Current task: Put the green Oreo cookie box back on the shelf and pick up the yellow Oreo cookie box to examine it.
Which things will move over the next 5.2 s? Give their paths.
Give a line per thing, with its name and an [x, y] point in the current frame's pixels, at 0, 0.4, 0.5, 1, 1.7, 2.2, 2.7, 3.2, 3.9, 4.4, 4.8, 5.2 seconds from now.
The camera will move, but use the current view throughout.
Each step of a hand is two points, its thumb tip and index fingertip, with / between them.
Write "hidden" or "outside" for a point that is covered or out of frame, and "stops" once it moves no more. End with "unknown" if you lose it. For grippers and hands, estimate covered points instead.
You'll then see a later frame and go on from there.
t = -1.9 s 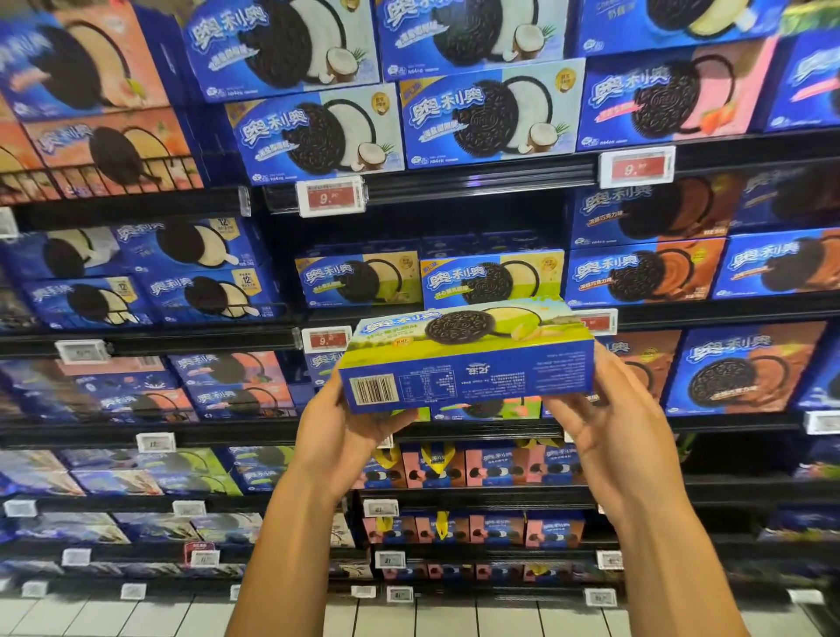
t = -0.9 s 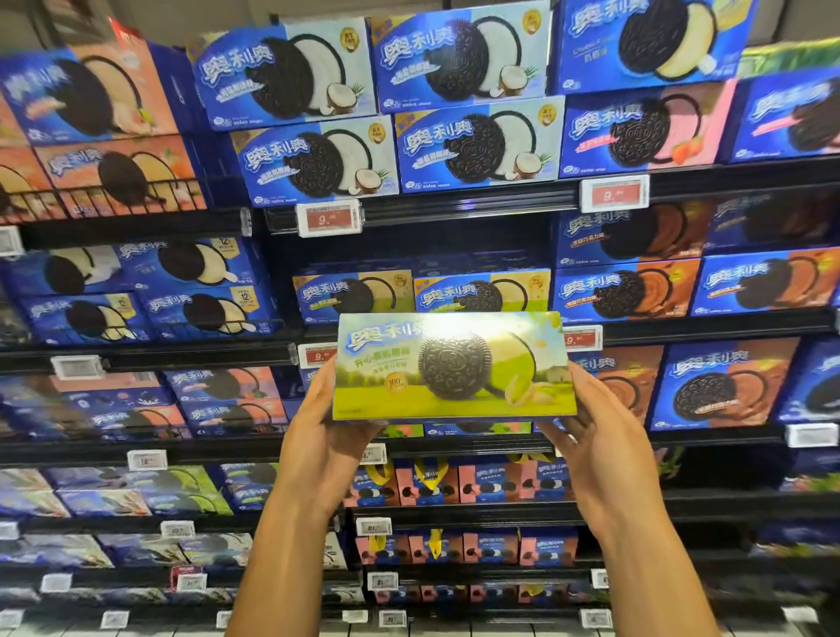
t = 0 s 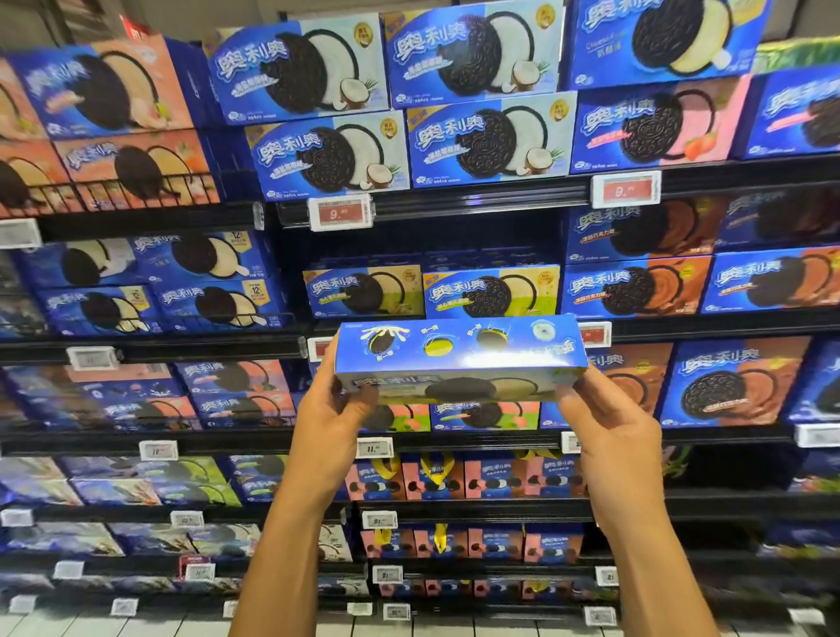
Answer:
green, yellow and blue pistachio Oreo box: [461, 360] [448, 356] [449, 364] [453, 383] [488, 372] [451, 362] [439, 372] [446, 383] [448, 382] [448, 386] [450, 386] [450, 393]
left hand: [372, 390]/[359, 336] [354, 399]/[341, 340] [360, 389]/[343, 341] [357, 379]/[364, 356] [409, 377]/[409, 364] [387, 371]/[419, 358] [333, 378]/[376, 354] [327, 379]/[353, 355] [321, 391]/[336, 357] [320, 391]/[345, 364] [326, 395]/[344, 368] [328, 382]/[364, 380]
right hand: [557, 388]/[566, 355] [542, 394]/[552, 356] [543, 390]/[554, 354] [571, 384]/[553, 362] [547, 371]/[520, 357] [482, 384]/[467, 346] [559, 381]/[542, 345] [556, 392]/[550, 353] [554, 409]/[557, 366] [567, 399]/[554, 364] [572, 394]/[549, 367] [569, 382]/[537, 382]

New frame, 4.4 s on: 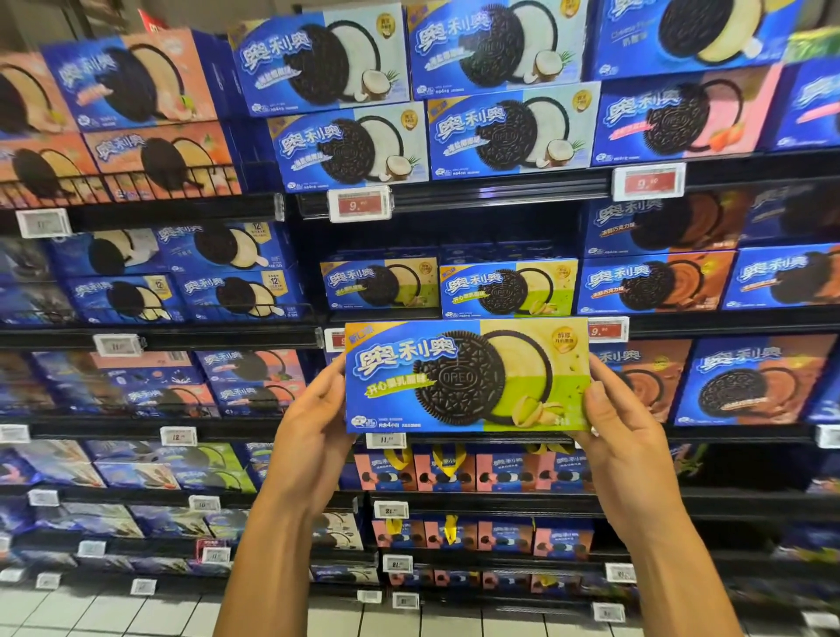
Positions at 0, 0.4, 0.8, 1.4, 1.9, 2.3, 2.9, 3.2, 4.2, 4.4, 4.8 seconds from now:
green, yellow and blue pistachio Oreo box: [467, 376] [469, 376] [468, 383] [470, 381] [465, 361] [432, 363] [465, 351] [472, 347] [419, 339] [394, 338] [392, 339]
left hand: [342, 378]/[366, 352] [347, 382]/[364, 356] [349, 370]/[384, 369] [358, 380]/[380, 363] [381, 387]/[407, 390] [415, 366]/[443, 356] [362, 351]/[383, 345] [353, 351]/[367, 329] [405, 332]/[375, 290] [336, 322]/[309, 283] [275, 331]/[285, 308]
right hand: [587, 390]/[574, 355] [592, 386]/[568, 359] [588, 374]/[556, 374] [587, 381]/[562, 366] [533, 355]/[528, 328] [447, 385]/[455, 337] [579, 364]/[569, 324] [599, 367]/[588, 329] [433, 379]/[414, 374] [450, 363]/[431, 353] [462, 333]/[456, 318]

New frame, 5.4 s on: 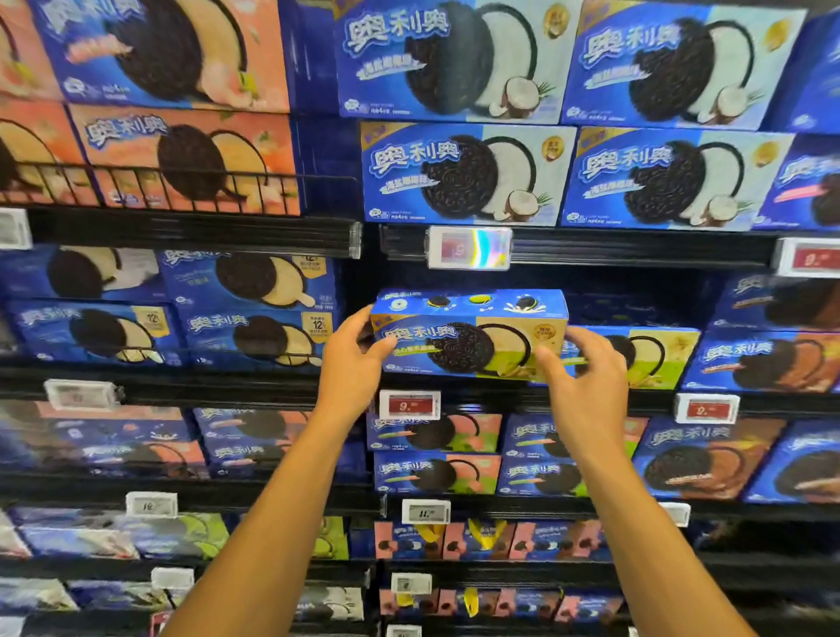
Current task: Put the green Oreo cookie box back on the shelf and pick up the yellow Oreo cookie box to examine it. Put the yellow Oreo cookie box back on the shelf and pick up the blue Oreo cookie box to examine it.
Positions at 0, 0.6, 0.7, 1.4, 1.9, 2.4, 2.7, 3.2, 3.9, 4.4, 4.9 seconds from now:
green, yellow and blue pistachio Oreo box: [469, 336] [448, 344] [450, 351] [448, 350] [460, 354] stops
blue cheese flavor Oreo box: [249, 278] [249, 278] [249, 278] [249, 278] [249, 278] [252, 279] [255, 278] [237, 291] [260, 376] [259, 470] [265, 502]
left hand: [388, 340]/[390, 308] [377, 340]/[370, 319] [379, 343]/[368, 320] [374, 340]/[359, 314] [216, 328]/[217, 315] [176, 277]/[145, 261] [180, 274]/[171, 258] [161, 294]/[146, 267] [147, 405]/[138, 370] [72, 540]/[83, 479] [26, 613]/[90, 528]
right hand: [541, 348]/[554, 332] [514, 340]/[519, 345] [513, 347]/[524, 352] [496, 333]/[510, 311] [364, 326]/[367, 296] [322, 286]/[336, 265] [324, 281]/[332, 265] [308, 276]/[312, 299] [359, 378]/[360, 365] [397, 479]/[409, 420] [408, 490]/[398, 472]

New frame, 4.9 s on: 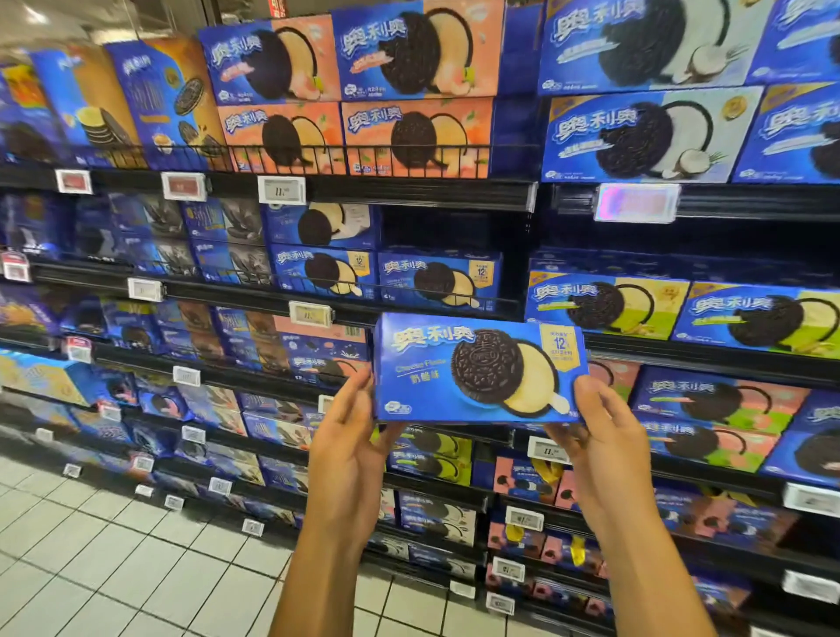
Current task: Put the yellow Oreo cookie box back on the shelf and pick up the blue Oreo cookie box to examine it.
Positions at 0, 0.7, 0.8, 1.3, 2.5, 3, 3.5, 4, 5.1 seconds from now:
blue cheese flavor Oreo box: [480, 368] [399, 329] [385, 329] [349, 313] [309, 329] [286, 314] [289, 330] [297, 327] [298, 316]
left hand: [365, 395]/[374, 368] [367, 339]/[360, 301] [355, 338]/[348, 303] [276, 324]/[284, 298] [299, 375]/[319, 370] [238, 347]/[254, 330] [219, 330]/[232, 309] [211, 327]/[238, 315] [252, 344]/[230, 312]
right hand: [579, 381]/[568, 371] [428, 368]/[416, 363] [420, 366]/[411, 360] [432, 339]/[425, 332] [276, 340]/[307, 316] [316, 315]/[368, 280] [387, 319]/[364, 329] [393, 326]/[381, 323] [370, 346]/[384, 304]

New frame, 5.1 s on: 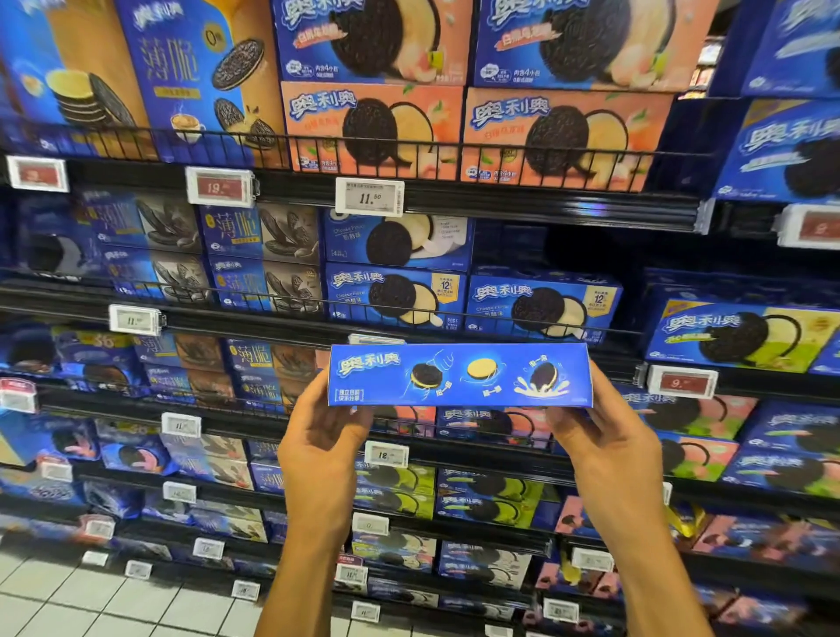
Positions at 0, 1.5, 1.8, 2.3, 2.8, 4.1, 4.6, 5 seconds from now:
blue cheese flavor Oreo box: [459, 376] [462, 394] [489, 366] [462, 348] [455, 314] [674, 217] [696, 199] [706, 178]
left hand: [367, 410]/[341, 367] [352, 383]/[366, 365] [434, 385]/[424, 346] [371, 350]/[412, 329] [349, 320]/[401, 298] [706, 249]/[675, 203] [646, 225]/[624, 161] [599, 192]/[558, 153]
right hand: [548, 410]/[573, 354] [582, 409]/[536, 384] [554, 382]/[528, 351] [515, 379]/[506, 337] [582, 329]/[574, 287] [762, 179]/[692, 167] outside/[803, 155] outside/[808, 145]

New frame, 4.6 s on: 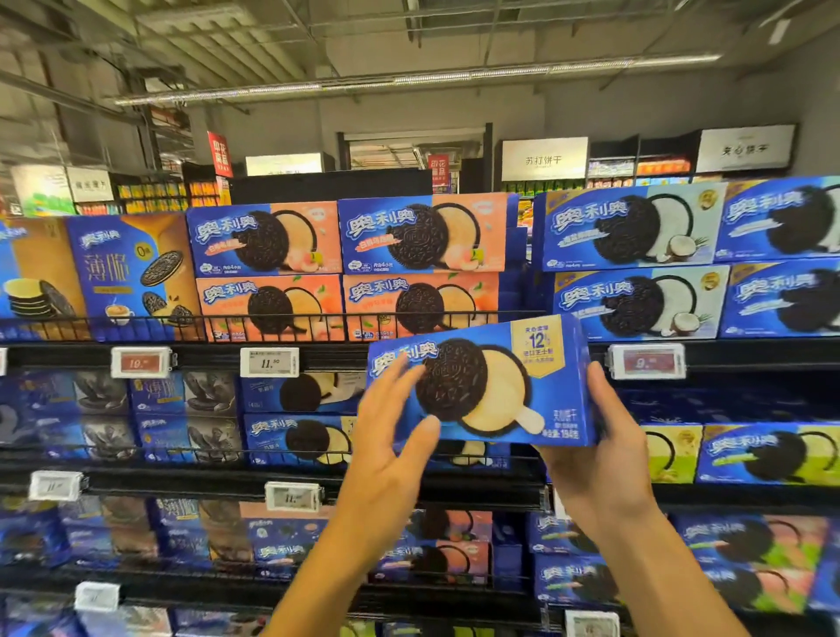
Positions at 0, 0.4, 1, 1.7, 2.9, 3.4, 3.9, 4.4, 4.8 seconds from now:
blue cheese flavor Oreo box: [478, 381] [483, 363] [477, 366] [493, 363] [454, 434] [451, 402] [451, 391] stops
left hand: [434, 410]/[415, 358] [390, 388]/[377, 347] [395, 400]/[369, 343] [407, 409]/[370, 339] [394, 445]/[388, 419] [395, 404]/[388, 389] [397, 390]/[397, 386] [400, 399]/[396, 389] [396, 408]/[389, 400]
right hand: [592, 368]/[542, 347] [607, 351]/[555, 332] [579, 355]/[560, 333] [569, 378]/[564, 348] [519, 432]/[522, 429] [515, 389]/[519, 382] [513, 377]/[519, 368] [505, 383]/[506, 369] [500, 389]/[506, 369]

